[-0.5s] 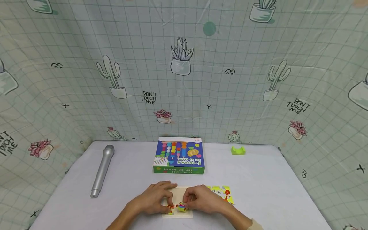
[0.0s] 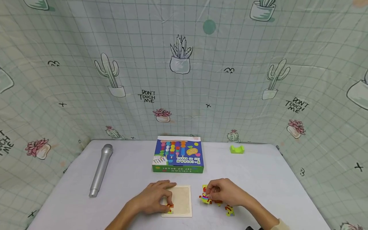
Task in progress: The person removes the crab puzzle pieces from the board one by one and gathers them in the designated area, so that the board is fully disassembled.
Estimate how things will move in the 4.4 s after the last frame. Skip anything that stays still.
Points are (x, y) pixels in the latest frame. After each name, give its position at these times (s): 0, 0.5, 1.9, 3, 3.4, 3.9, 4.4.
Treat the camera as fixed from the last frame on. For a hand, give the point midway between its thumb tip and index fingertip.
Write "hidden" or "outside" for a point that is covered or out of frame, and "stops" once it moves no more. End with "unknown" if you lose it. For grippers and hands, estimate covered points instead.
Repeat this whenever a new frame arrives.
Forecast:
yellow puzzle piece with rainbow stripes: (206, 199) (216, 208) (219, 210) stops
right hand: (208, 195) (218, 202) (220, 203) (220, 204) (211, 203) (218, 206) (218, 207)

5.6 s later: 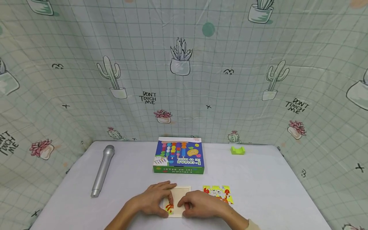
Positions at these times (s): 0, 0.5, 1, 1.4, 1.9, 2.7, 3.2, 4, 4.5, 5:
yellow corner puzzle piece with red crab legs: (170, 209) (169, 208) (169, 208) (170, 208) (170, 208) (205, 211) (206, 211) (207, 208) (207, 209) (207, 212)
left hand: (172, 209) (173, 204) (175, 198) stops
right hand: (183, 209) (175, 206) (172, 207) (172, 205) (174, 202) (206, 203) (207, 204) (208, 201) (208, 203) (208, 205)

